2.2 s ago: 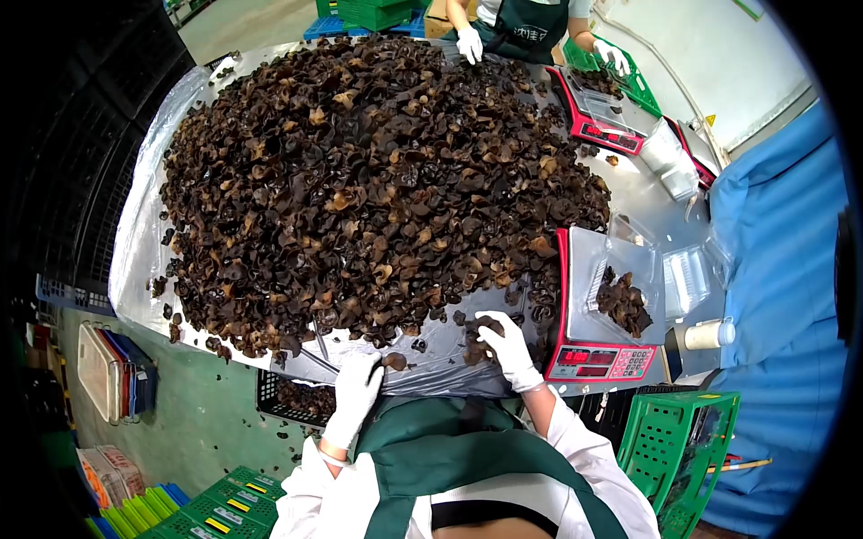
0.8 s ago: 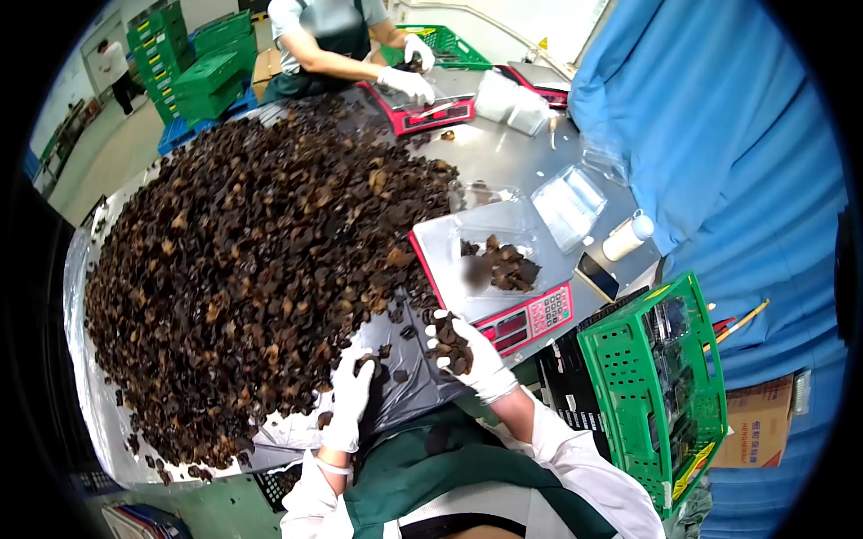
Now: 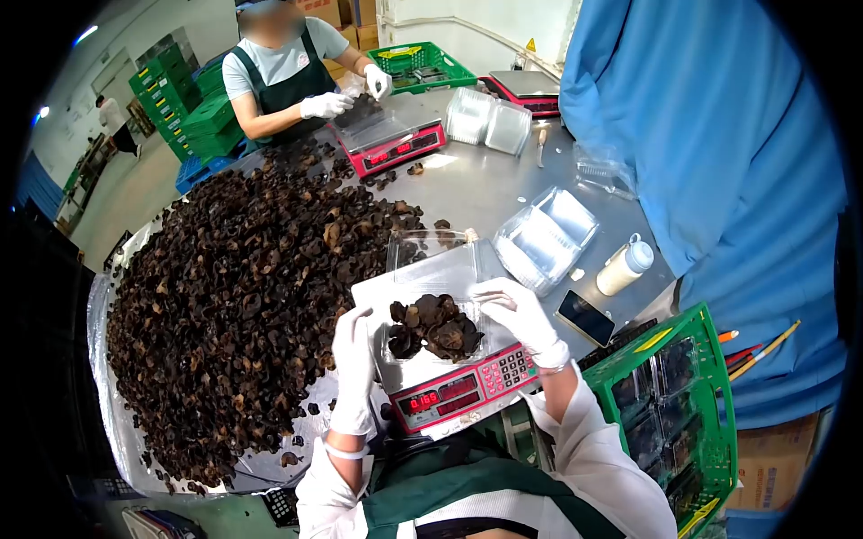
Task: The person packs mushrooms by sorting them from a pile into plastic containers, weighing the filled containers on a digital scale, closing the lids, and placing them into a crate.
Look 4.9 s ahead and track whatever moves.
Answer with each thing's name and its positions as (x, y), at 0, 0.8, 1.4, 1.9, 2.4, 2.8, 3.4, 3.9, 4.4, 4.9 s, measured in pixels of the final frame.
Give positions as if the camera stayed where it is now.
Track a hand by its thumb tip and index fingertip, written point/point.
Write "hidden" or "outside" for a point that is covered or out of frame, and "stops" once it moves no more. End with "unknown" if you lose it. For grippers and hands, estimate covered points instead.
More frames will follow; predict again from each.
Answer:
clear plastic clamshell container: (434, 310) (434, 310) (434, 310) (434, 310) (437, 314) (435, 320) (432, 313) (436, 331) (432, 395) (575, 407)
left hand: (364, 319)/(369, 309) (366, 387)/(360, 374) (340, 332)/(334, 318) (381, 336)/(384, 328) (397, 332)/(398, 329) (322, 344)/(319, 327) (393, 352)/(388, 326) (394, 367)/(393, 363) (370, 373)/(372, 365) (439, 365)/(446, 358)
right hand: (479, 311)/(472, 289) (480, 343)/(488, 298) (488, 349)/(487, 324) (420, 364)/(422, 330) (476, 325)/(479, 298) (451, 310)/(450, 291) (482, 272)/(481, 256) (482, 352)/(483, 355) (474, 378)/(477, 339) (575, 427)/(611, 373)

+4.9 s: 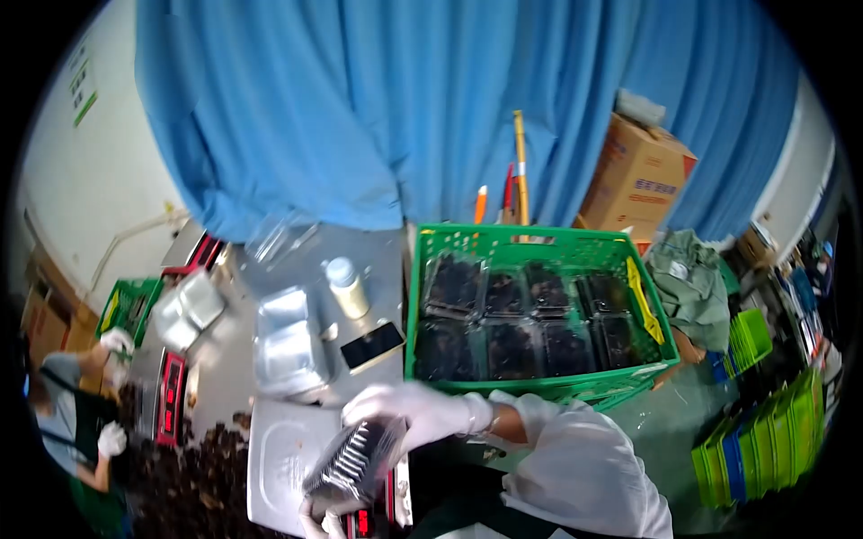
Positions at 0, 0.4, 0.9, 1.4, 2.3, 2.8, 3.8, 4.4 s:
clear plastic clamshell container: (357, 462) (527, 284) hidden hidden hidden hidden hidden hidden
clear plastic clamshell container: hidden hidden hidden (293, 345) (300, 452) stops
left hand: (321, 502)/(319, 494) (345, 471)/(343, 461) (367, 506)/(358, 496) outside outside outside outside outside
right hand: (394, 458)/(352, 415) (542, 265)/(551, 243) (380, 306)/(377, 285) (297, 370)/(299, 358) outside outside outside outside

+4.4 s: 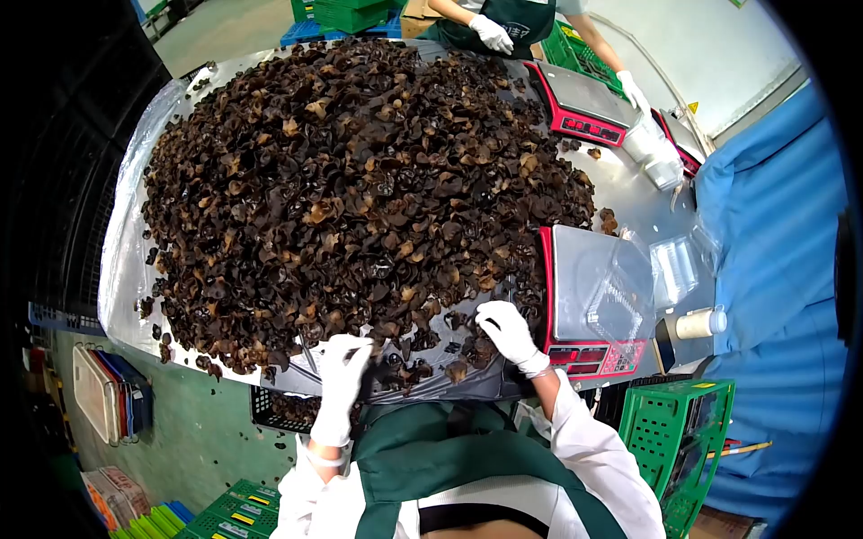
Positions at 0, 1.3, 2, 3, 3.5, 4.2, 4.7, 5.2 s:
handful of dark mushrooms: hidden (454, 364) (551, 332) (643, 306) (645, 313) (613, 297) stops
handful of dark mushrooms: hidden (384, 356) (502, 311) (593, 309) (625, 307) hidden hidden hidden
left hand: (368, 351)/(366, 345) (393, 351)/(391, 347) (479, 295)/(504, 271) (654, 319)/(663, 304) (624, 300)/(623, 293) (533, 353)/(533, 348) (404, 396)/(400, 402) (398, 392)/(387, 387)
right hand: (481, 323)/(478, 316) (452, 356)/(454, 347) (582, 313)/(557, 292) (671, 297)/(655, 275) (676, 306)/(655, 300) (621, 359)/(629, 344) (559, 343)/(557, 334) (447, 351)/(449, 341)

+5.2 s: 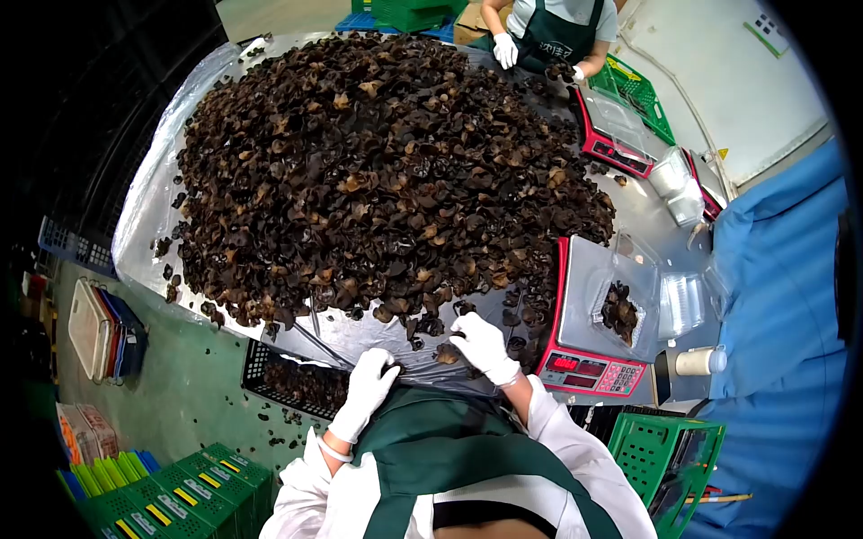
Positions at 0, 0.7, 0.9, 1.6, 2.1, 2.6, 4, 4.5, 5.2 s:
handful of dark mushrooms: hidden hidden hidden hidden hidden hidden (389, 340) (432, 340) (393, 330)
left hand: (396, 370)/(386, 364) (368, 357)/(368, 346) (383, 355)/(376, 331) (424, 357)/(414, 323) (428, 332)/(428, 314) (285, 363)/(277, 347) (384, 318)/(396, 323) (435, 354)/(437, 333) (387, 315)/(397, 303)
right hand: (451, 339)/(455, 329) (423, 367)/(413, 344) (446, 352)/(448, 343) (444, 324)/(432, 301) (480, 338)/(472, 322) (442, 365)/(457, 333) (486, 324)/(487, 293) (457, 332)/(462, 318) (446, 300)/(440, 290)

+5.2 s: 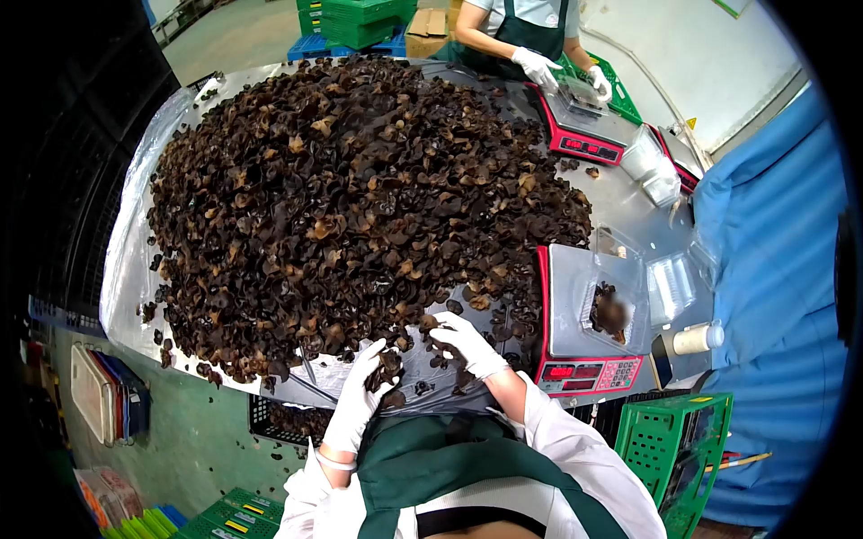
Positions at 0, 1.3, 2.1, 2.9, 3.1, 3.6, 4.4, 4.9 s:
handful of dark mushrooms: (386, 369) (610, 310) hidden hidden hidden hidden hidden hidden
handful of dark mushrooms: hidden hidden hidden (470, 362) (480, 359) (635, 310) hidden hidden
left hand: (376, 359)/(385, 343) (596, 287)/(598, 282) (387, 400)/(377, 395) (401, 392)/(396, 388) (457, 372)/(453, 360) (489, 357)/(493, 348) (491, 367)/(485, 363) (506, 355)/(502, 343)
right hand: (432, 331)/(425, 321) (657, 307)/(653, 297) (497, 378)/(490, 361) (481, 355)/(467, 346) (471, 390)/(461, 368) (638, 306)/(632, 295) (671, 333)/(673, 323) (630, 344)/(641, 318)

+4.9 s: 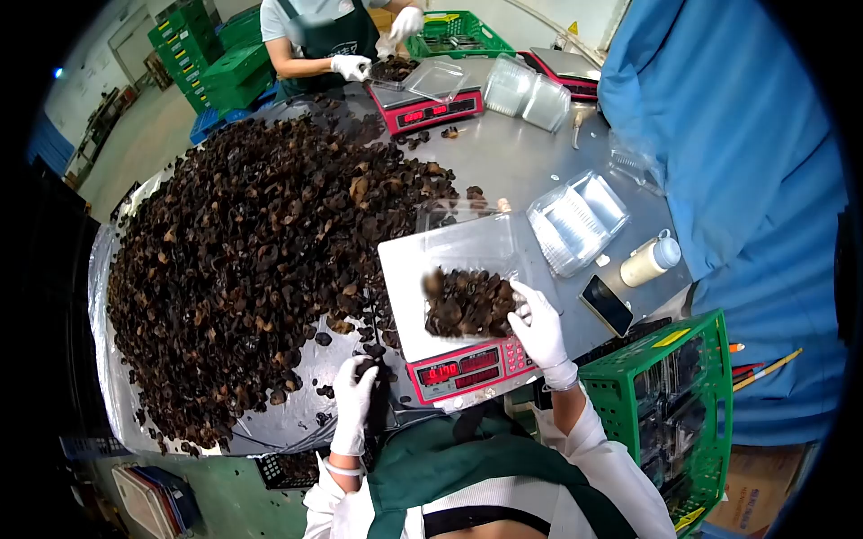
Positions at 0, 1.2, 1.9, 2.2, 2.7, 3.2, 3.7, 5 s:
clear plastic clamshell container: (468, 286) (452, 301) (454, 318) (451, 315) (707, 387) (692, 466) hidden hidden
clear plastic clamshell container: hidden hidden hidden hidden hidden hidden (584, 226) (398, 301)
left hand: (377, 371)/(369, 361) (407, 359)/(407, 338) (402, 354)/(406, 342) (403, 360)/(399, 353) (495, 340)/(491, 323) (515, 326)/(515, 318) (456, 390)/(462, 378) (255, 393)/(247, 383)
right hand: (513, 318)/(514, 283) (514, 256)/(513, 232) (514, 340)/(521, 322) (492, 339)/(488, 347) (737, 415)/(732, 415) (729, 448)/(733, 448) (577, 245)/(584, 241) (364, 336)/(360, 310)

